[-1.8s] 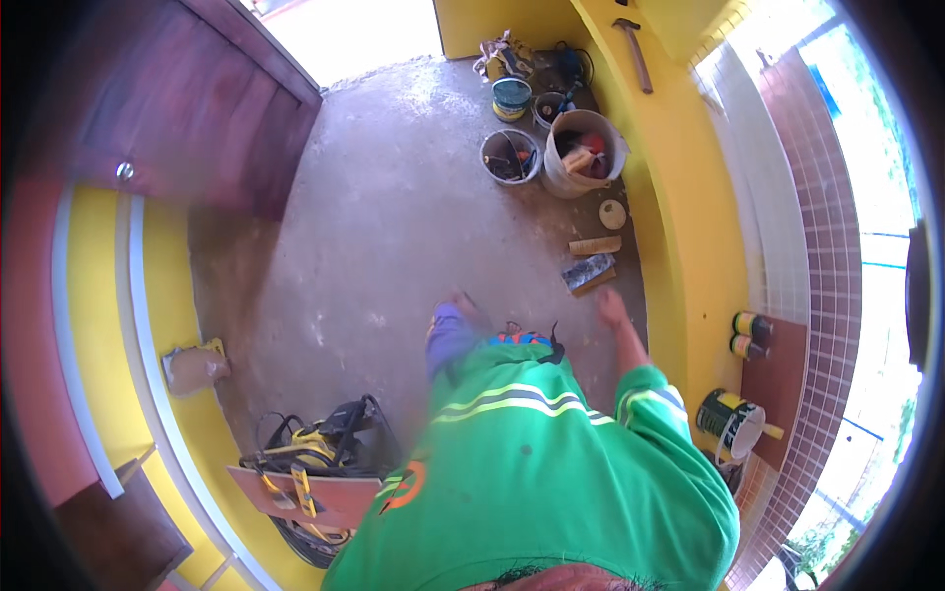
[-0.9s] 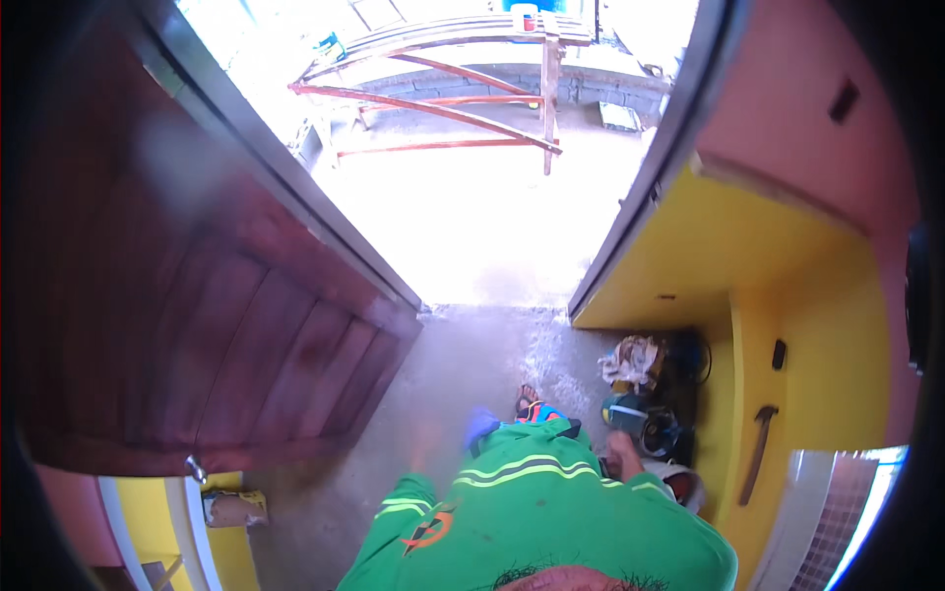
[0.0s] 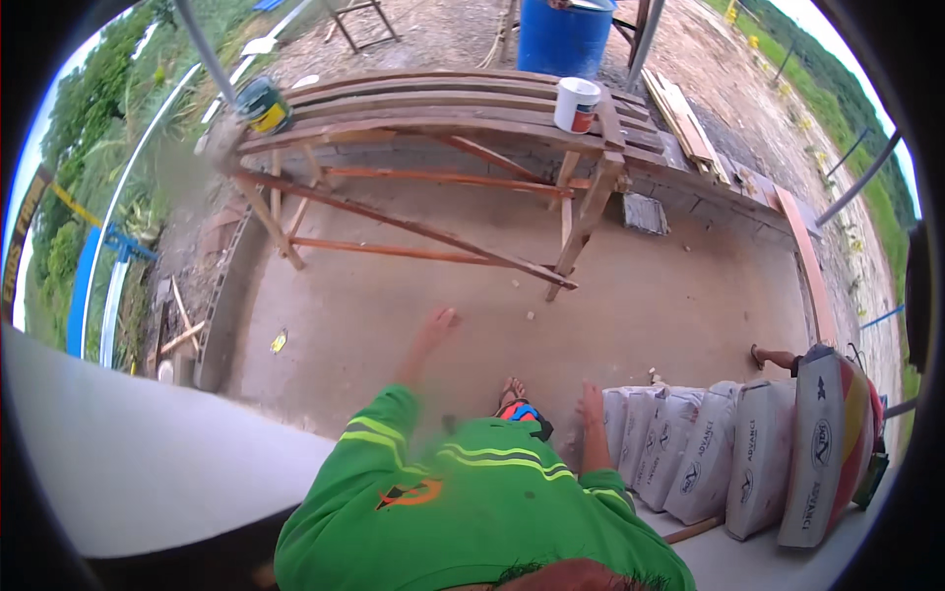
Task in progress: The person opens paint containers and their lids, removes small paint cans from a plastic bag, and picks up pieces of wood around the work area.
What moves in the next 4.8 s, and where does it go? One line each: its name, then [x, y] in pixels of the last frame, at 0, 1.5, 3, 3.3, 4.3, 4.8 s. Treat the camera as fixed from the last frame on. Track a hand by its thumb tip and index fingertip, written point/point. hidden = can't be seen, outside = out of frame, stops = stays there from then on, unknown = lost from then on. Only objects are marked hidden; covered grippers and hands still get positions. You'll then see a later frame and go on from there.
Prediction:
small white plastic tub with red label: [576, 106] [350, 62] [283, 102] [294, 87] [283, 84] [249, 125]
white outer tub lid: [579, 87] [355, 57] [334, 91] [334, 91] [334, 91] hidden
white inner tub lid insert: hidden hidden [303, 114] [311, 93] [368, 102] [340, 100]
left hand: [451, 316]/[457, 321] [381, 96]/[348, 74] [300, 121]/[295, 104] [311, 110]/[305, 89] [293, 110]/[288, 88] [263, 143]/[256, 138]
right hand: [581, 380]/[583, 381] [362, 85]/[363, 60] [353, 85]/[363, 83] [302, 98]/[304, 92] [380, 91]/[380, 94] [314, 72]/[318, 68]

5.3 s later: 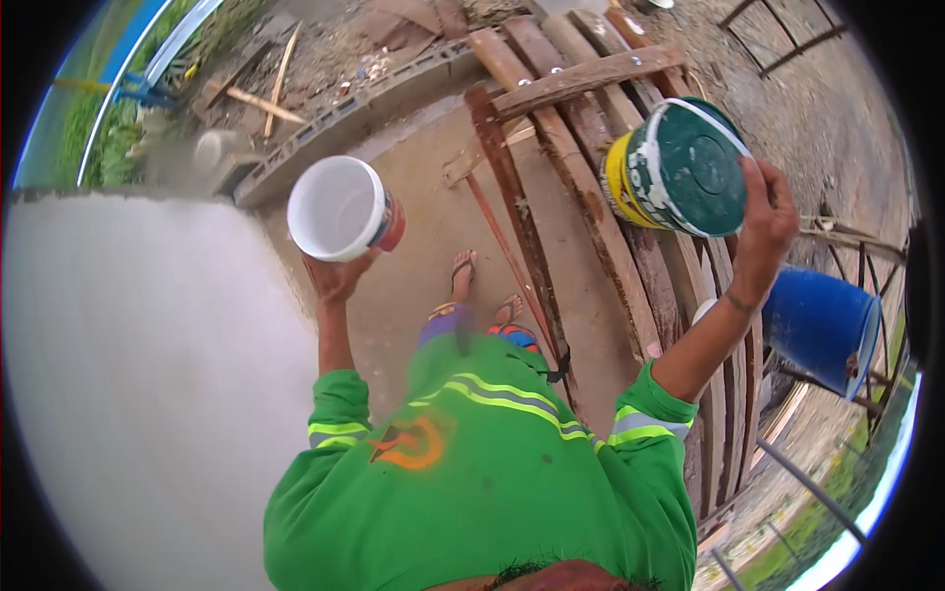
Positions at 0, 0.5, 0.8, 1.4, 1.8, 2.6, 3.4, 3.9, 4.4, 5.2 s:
small white plastic tub with red label: [345, 211] [259, 391] [289, 390] [376, 333] [414, 307] [437, 297] stops
green and yellow paint bucket: [675, 170] [618, 289] [475, 403] [450, 325] [460, 328] stops
green paint bucket lid: [701, 167] [668, 292] [476, 409] [449, 326] [461, 329] [465, 327] [445, 351] [495, 354] [521, 332] [504, 335]
left hand: [378, 253]/[327, 215] [286, 391]/[237, 395] [318, 395]/[274, 388] [392, 343]/[382, 327] [424, 321]/[411, 301] [441, 331]/[441, 325] [394, 320]/[398, 315] [389, 313]/[387, 303] [385, 316]/[382, 306] [395, 320]/[392, 313]
right hand: [748, 160]/[745, 158] [761, 320]/[756, 287] [511, 406]/[509, 395] [453, 329]/[455, 331] [475, 325]/[477, 327] [486, 321]/[488, 320] [458, 362]/[459, 357] [509, 368]/[512, 364] [521, 344]/[525, 341] [512, 321]/[508, 319]

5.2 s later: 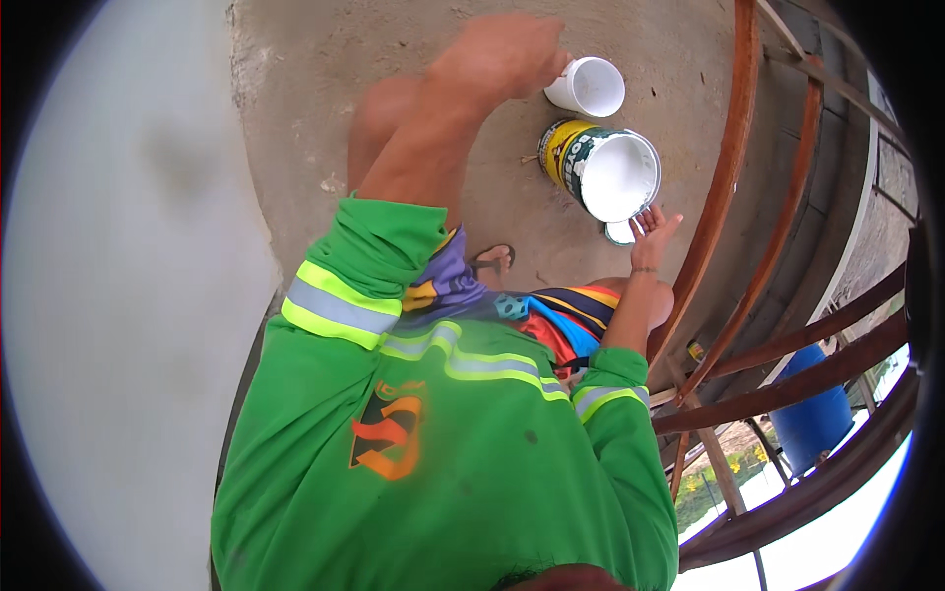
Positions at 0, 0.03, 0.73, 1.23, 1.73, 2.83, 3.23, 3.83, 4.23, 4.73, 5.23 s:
small white plastic tub with red label: [586, 87] [586, 87] [586, 87] [586, 87] [586, 87] [587, 81] [591, 84] [600, 131] stops
green and yellow paint bucket: [600, 168] [600, 168] [600, 168] [600, 168] [599, 171] [599, 208] [571, 242] [570, 240] [542, 194] [529, 133] [526, 117]
left hand: [558, 56]/[540, 40] [559, 54]/[540, 44] [552, 59]/[544, 54] [528, 76]/[512, 79] outside/[490, 4] [575, 102]/[582, 44] [579, 111]/[622, 64] [568, 101]/[561, 75] [491, 154]/[490, 160] [470, 128]/[466, 139] [476, 114]/[466, 125]
right hand: [680, 215]/[649, 202] [683, 217]/[651, 203] [681, 209]/[657, 205] [676, 203]/[655, 201] [681, 211]/[662, 218] [636, 223]/[608, 238] [604, 267]/[578, 280] [605, 273]/[576, 278] [620, 253]/[598, 269] [611, 208]/[606, 203] [622, 188]/[616, 181]

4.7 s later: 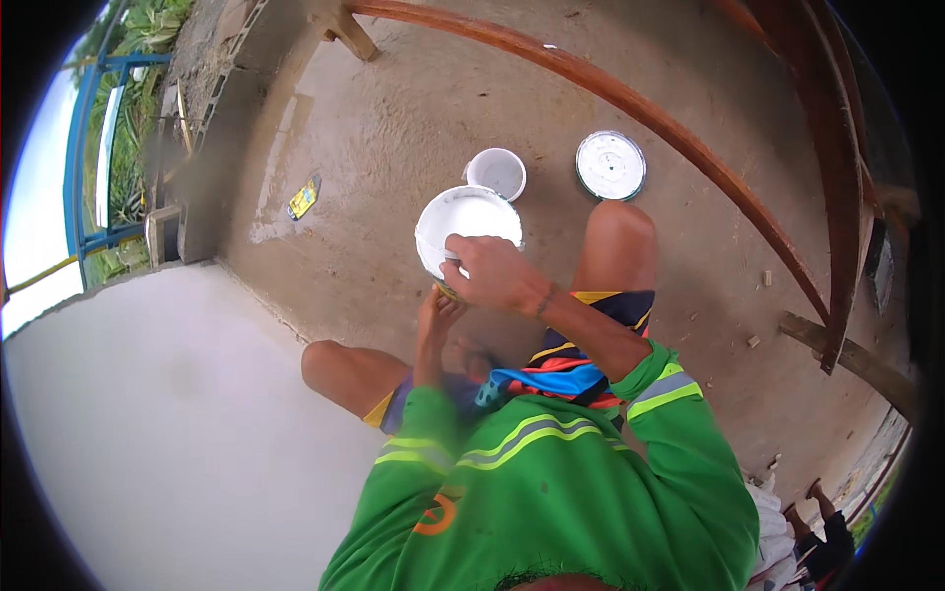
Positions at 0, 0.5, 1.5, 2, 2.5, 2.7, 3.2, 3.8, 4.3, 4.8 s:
green and yellow paint bucket: [467, 239] [454, 235] [435, 237] [434, 233] [435, 233] [437, 233] [432, 231] stops
left hand: [434, 284]/[452, 285] [420, 279]/[436, 283] [392, 265]/[394, 277] [389, 258]/[390, 274] [387, 257]/[388, 274] [391, 255]/[389, 273] [385, 254]/[382, 271] [382, 250]/[377, 268] stops
right hand: [449, 266]/[459, 259] [446, 242]/[454, 235] [435, 221]/[445, 210] [433, 214]/[444, 203] stops

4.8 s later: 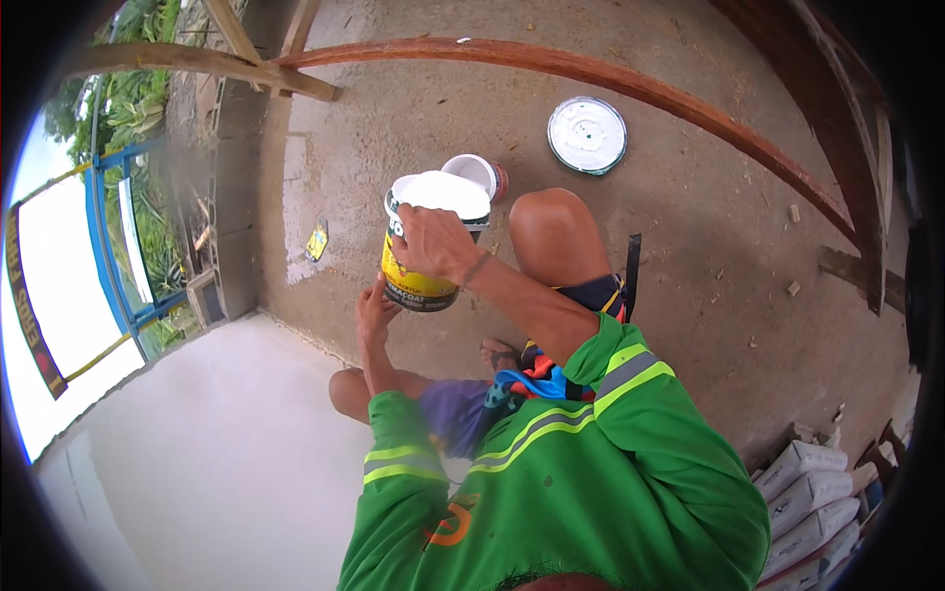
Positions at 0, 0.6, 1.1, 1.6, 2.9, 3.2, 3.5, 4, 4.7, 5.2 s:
green and yellow paint bucket: [431, 242] [432, 242] [431, 242] [432, 243] [433, 243] [437, 240] [439, 231] [440, 233] [447, 225] [452, 245]
left hand: [381, 274]/[385, 289] [379, 272]/[382, 286] [379, 272]/[382, 287] [380, 273]/[383, 287] [383, 276]/[387, 290] [394, 282]/[404, 290] [407, 282]/[420, 283] [416, 284]/[432, 281] [427, 278]/[445, 274] [460, 271]/[468, 259]
right hand: [399, 239]/[413, 226] [403, 239]/[415, 224] [400, 237]/[415, 224] [401, 237]/[415, 223] [402, 242]/[416, 228] [399, 254]/[410, 248] [398, 242]/[408, 241] [395, 256]/[407, 256] [401, 247]/[414, 249] [407, 286]/[421, 284]

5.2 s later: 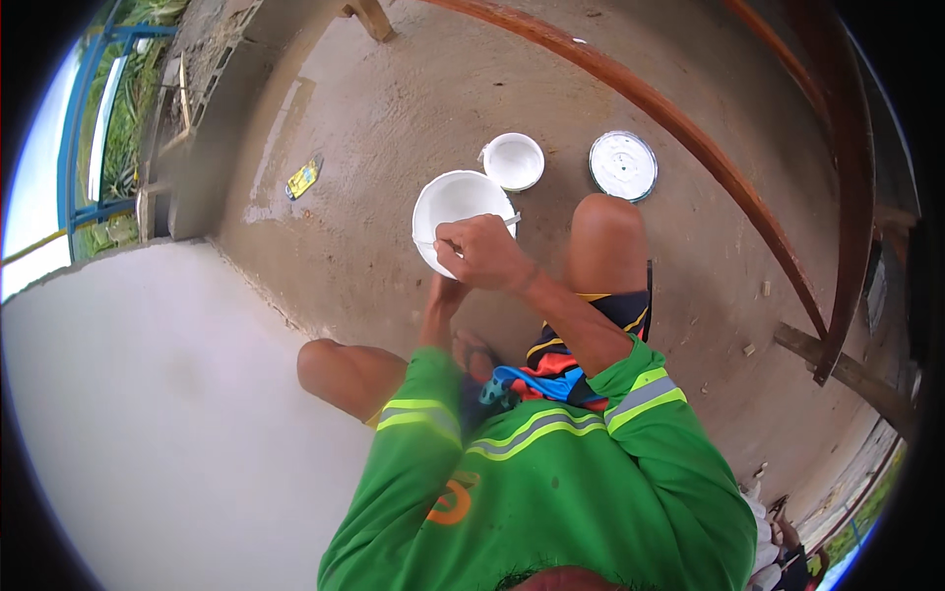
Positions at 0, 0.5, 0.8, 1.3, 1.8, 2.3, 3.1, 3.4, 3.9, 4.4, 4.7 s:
green and yellow paint bucket: [462, 223] [472, 244] stops
left hand: [464, 252]/[470, 243] [337, 184]/[353, 166] [274, 175]/[300, 150] [228, 191]/[258, 160] [230, 202]/[265, 168] [238, 196]/[278, 167] [275, 176]/[314, 149] [288, 167]/[317, 150] [284, 191]/[292, 174] [290, 193]/[293, 174] [299, 194]/[294, 165]
right hand: [443, 245]/[455, 248] [490, 287]/[489, 282] [507, 299]/[493, 279] [503, 183]/[498, 195] [438, 197]/[448, 213] [447, 216]/[451, 224] [595, 177]/[552, 165] [564, 189]/[540, 164] [455, 179]/[473, 199] [456, 196]/[456, 199] [431, 226]/[438, 232]

